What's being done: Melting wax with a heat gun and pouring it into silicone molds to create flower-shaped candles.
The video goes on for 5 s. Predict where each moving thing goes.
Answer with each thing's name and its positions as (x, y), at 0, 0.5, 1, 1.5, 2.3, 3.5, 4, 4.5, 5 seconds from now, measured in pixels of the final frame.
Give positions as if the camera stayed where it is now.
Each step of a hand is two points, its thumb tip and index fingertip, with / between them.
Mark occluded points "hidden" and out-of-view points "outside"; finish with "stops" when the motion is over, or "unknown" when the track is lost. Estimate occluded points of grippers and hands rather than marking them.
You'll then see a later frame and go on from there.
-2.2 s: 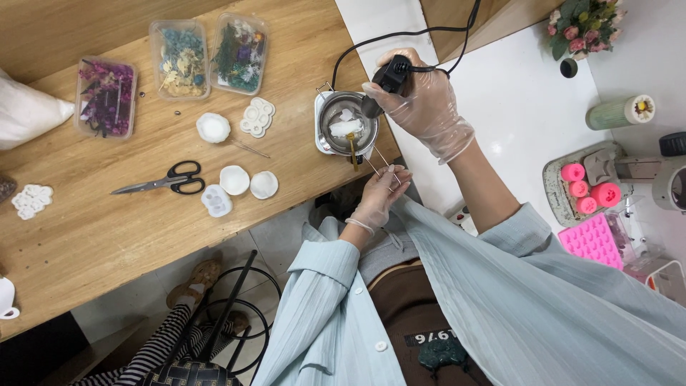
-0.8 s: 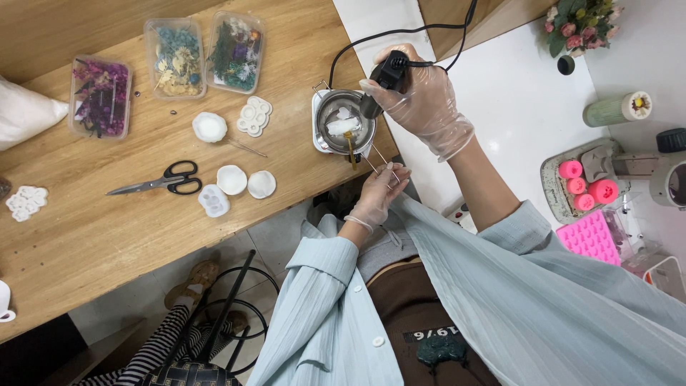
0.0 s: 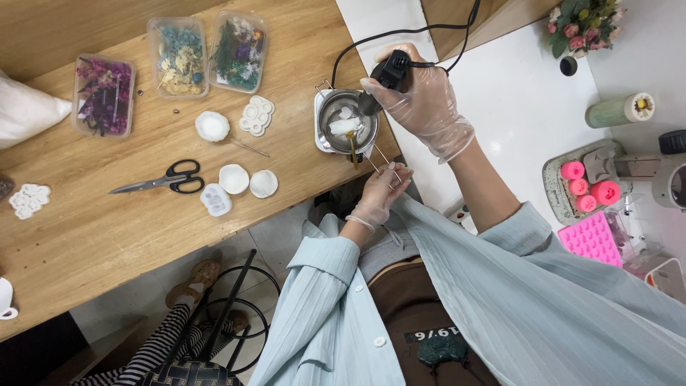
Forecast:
black heat gun with red tip: (388, 75) (385, 77) (390, 80) (393, 74) (449, 83) (461, 72) (489, 67) (471, 83) (477, 87)
steel melting pot with wire handle: (348, 122) (351, 118) (350, 115) (345, 115) (353, 107) (346, 92) stops
left hand: (391, 163)/(400, 167) (392, 164)/(401, 168) (376, 171)/(383, 175) (354, 171)/(358, 176) (348, 178)/(353, 180) (331, 174)/(342, 176) (325, 181)/(336, 182) (325, 174)/(334, 178) (324, 166)/(340, 167)
right hand: (362, 84)/(384, 61) (365, 82)/(384, 57) (373, 75)/(390, 60) (377, 70)/(396, 54) (522, 64)/(490, 79) (502, 83)/(491, 82) (513, 106)/(508, 101) (501, 112)/(495, 103) (514, 123)/(499, 118)

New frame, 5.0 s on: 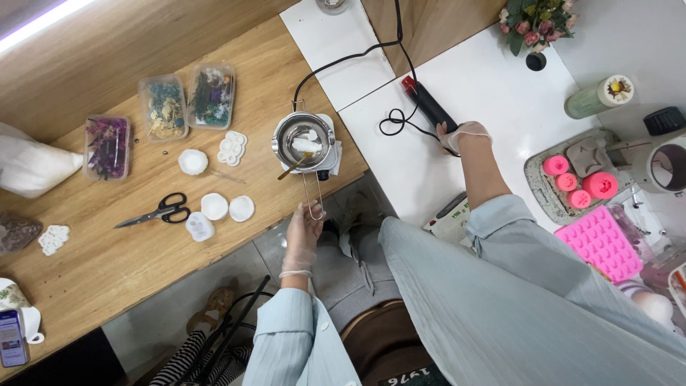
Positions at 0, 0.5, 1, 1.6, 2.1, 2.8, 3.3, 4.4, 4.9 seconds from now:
black heat gun with red tip: (431, 106) (426, 112) (407, 102) stops
steel melting pot with wire handle: (304, 143) (304, 143) (304, 143) (304, 143) (307, 144) (434, 206) (470, 218) (495, 214) (507, 224)
small gold spoon: (293, 167) (293, 167) (293, 167) (293, 167) (293, 167) (425, 231) (493, 258) (496, 246) (517, 258)
left hand: (299, 205)/(314, 203) (336, 186)/(337, 182) (319, 176)/(335, 174) (292, 179)/(322, 179) (314, 181)/(311, 199) (398, 268)/(393, 258) (440, 264)/(428, 275) (456, 254)/(438, 263) (464, 261)/(446, 268)
right hand: (473, 132)/(458, 130) (470, 127)/(448, 137) (389, 190)/(375, 189) (345, 183)/(344, 178) (320, 214)/(328, 192) (402, 242)/(412, 230) (529, 299)/(507, 278) (540, 281)/(513, 271) (560, 295)/(533, 283)

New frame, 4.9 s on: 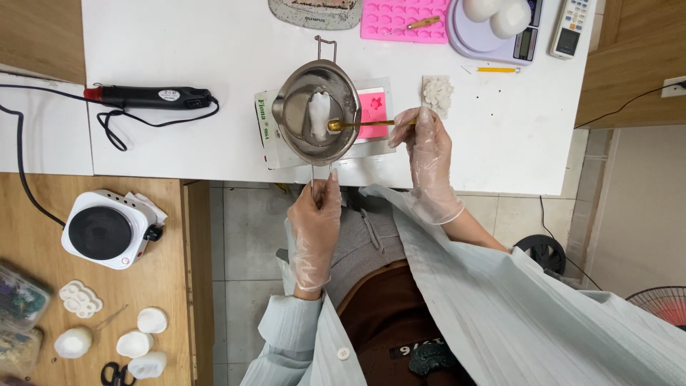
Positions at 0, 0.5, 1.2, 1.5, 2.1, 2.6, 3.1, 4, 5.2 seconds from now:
steel melting pot with wire handle: (318, 113) (299, 110) (282, 112) (284, 110) (285, 110) (285, 110) (294, 108) (301, 110) (290, 110)
small gold spoon: (367, 123) (382, 117) (384, 107) (382, 107) (376, 115) (386, 104) (358, 107) (345, 123) (385, 106)
left hand: (335, 178)/(334, 197) (321, 170)/(321, 192) (310, 169)/(313, 186) (313, 168)/(313, 186) (312, 167)/(312, 187) (313, 166)/(313, 188) (318, 167)/(317, 184) (325, 169)/(320, 185) (316, 166)/(313, 185)
right hand: (426, 112)/(403, 123) (441, 105)/(418, 114) (440, 98)/(419, 107) (437, 102)/(417, 109) (420, 120)/(406, 126) (447, 97)/(426, 104) (419, 96)/(400, 104) (397, 102)/(381, 116) (438, 100)/(421, 109)

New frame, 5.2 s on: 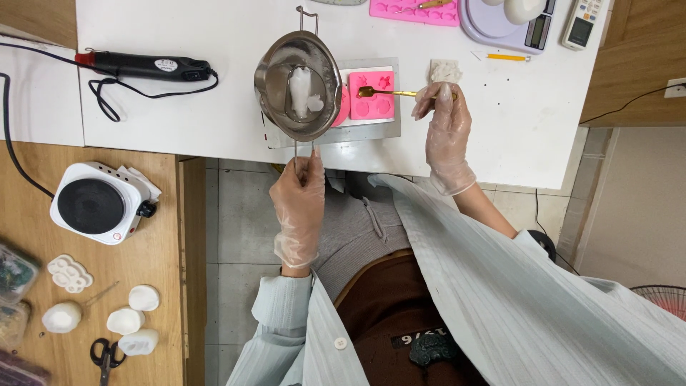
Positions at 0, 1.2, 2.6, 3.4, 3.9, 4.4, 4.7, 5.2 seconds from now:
steel melting pot with wire handle: (299, 86) (298, 87) (306, 93) (305, 95) (305, 95) (304, 100) (268, 128) (276, 128)
small gold spoon: (392, 92) (385, 96) (392, 96) (391, 89) (381, 96) (361, 104) (321, 155) (325, 124)
left hand: (320, 155)/(317, 175) (319, 154)/(317, 178) (322, 159)/(319, 177) (322, 161)/(318, 177) (322, 161)/(319, 178) (320, 166)/(320, 183) (296, 190)/(296, 204) (302, 190)/(302, 206)
right hand: (446, 87)/(427, 97) (425, 97)/(412, 106) (451, 87)/(431, 96) (440, 88)/(422, 97) (413, 105)/(409, 111) (422, 102)/(401, 110) (367, 167)/(359, 167) (372, 127)/(357, 135)

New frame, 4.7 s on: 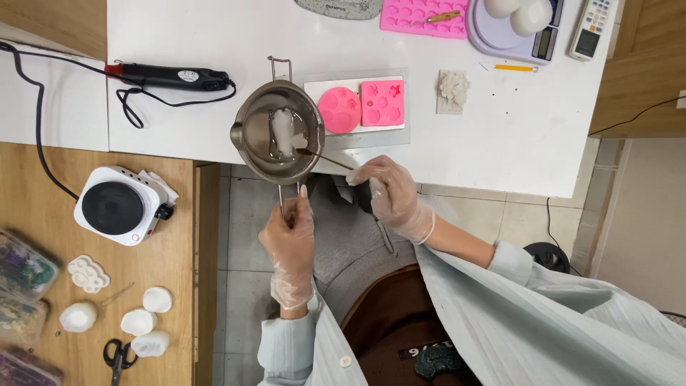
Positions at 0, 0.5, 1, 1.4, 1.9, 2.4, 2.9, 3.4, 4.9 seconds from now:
steel melting pot with wire handle: (279, 132) (287, 132) (288, 134) (296, 124) (288, 125) (283, 125) (283, 122) (287, 122) (292, 119)
small gold spoon: (330, 160) (335, 130) (329, 132) (356, 113) (372, 111) (373, 109) (370, 110) (366, 113) (377, 100)
left hand: (304, 193)/(303, 207) (310, 194)/(309, 210) (311, 195)/(309, 209) (317, 185)/(314, 202) (310, 185)/(309, 199) (307, 186)/(307, 198) (307, 184)/(308, 197) (308, 184)/(309, 200) (312, 180)/(312, 196)
right hand: (375, 173)/(367, 174) (381, 134)/(366, 141) (374, 128)/(358, 135) (415, 102)/(394, 114) (430, 101)/(410, 111) (428, 99)/(408, 112) (417, 107)/(402, 118) (394, 127)/(391, 129) (430, 89)/(411, 100)

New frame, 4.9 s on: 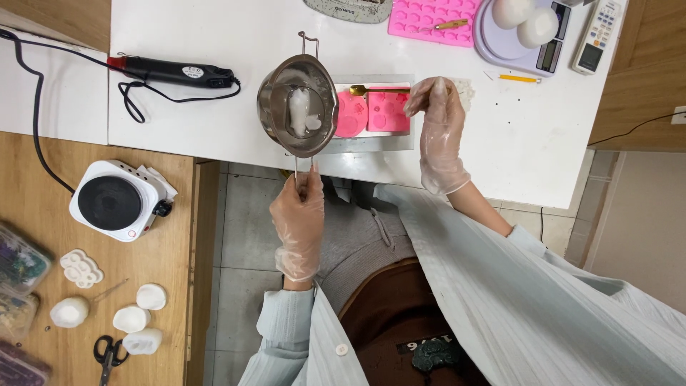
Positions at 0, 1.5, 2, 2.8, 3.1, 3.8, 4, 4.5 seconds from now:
small gold spoon: (386, 90) (375, 98) (378, 89) stops
right hand: (441, 81)/(420, 92) (399, 109)/(395, 111) (416, 95)/(406, 100) (397, 100)/(392, 106) (401, 96)/(398, 101) (406, 92)/(401, 97) (400, 94)/(395, 100) (394, 97)/(391, 101)

